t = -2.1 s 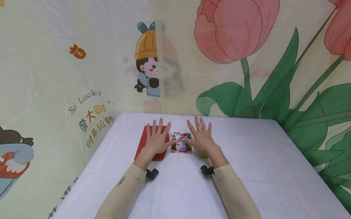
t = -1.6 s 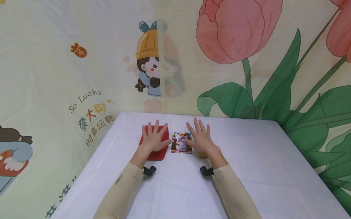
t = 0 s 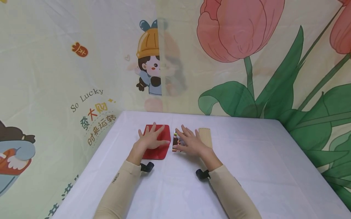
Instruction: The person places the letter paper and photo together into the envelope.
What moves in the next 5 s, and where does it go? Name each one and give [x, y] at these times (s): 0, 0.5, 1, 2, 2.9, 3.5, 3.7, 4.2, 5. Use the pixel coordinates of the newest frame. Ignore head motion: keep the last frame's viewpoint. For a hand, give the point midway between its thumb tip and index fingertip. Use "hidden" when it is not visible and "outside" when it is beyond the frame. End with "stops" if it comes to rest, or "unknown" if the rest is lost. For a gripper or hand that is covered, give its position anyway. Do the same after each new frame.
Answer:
left hand: [164, 135] [162, 139] [162, 143] [160, 149] [159, 155] [159, 153] stops
right hand: [173, 139] [169, 142] [165, 145] [164, 152] unknown

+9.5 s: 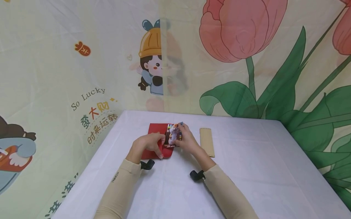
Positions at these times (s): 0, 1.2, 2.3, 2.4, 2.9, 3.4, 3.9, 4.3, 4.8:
colorful photo: [173, 135] [169, 140] [166, 143] [166, 143] [165, 144] [165, 144] [164, 146] stops
right hand: [174, 132] [170, 137] [165, 145] [165, 145] [164, 147] [163, 147] [162, 147] [163, 144] [168, 136]

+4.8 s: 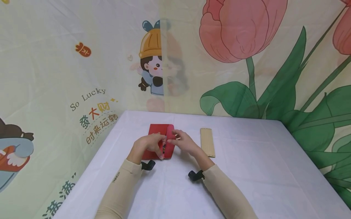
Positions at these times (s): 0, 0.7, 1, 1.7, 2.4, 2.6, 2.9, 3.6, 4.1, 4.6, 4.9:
right hand: [168, 136] [171, 134] [175, 132] [185, 129] [191, 130] [193, 131] [195, 133] [199, 134] [202, 136] stops

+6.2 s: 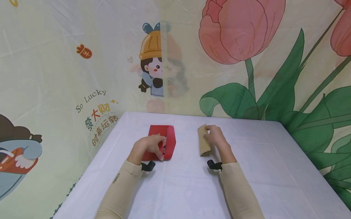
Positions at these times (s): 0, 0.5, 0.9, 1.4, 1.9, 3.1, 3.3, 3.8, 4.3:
folded tan letter paper: [204, 141] [200, 140] [193, 138] [190, 134] [183, 136] [176, 138] [175, 139] [172, 141] [171, 142]
right hand: [204, 131] [199, 132] [193, 132] [190, 128] [184, 130] [177, 132] [176, 133] [173, 135] [172, 138]

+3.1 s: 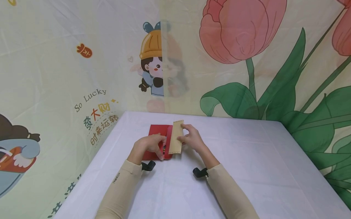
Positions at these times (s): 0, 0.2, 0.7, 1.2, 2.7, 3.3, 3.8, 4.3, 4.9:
folded tan letter paper: [176, 137] [175, 138] [172, 141] [171, 142] [170, 142] stops
right hand: [177, 132] [177, 132] [173, 135] [172, 137] [169, 140] [168, 141] [168, 140] [167, 143] [166, 146]

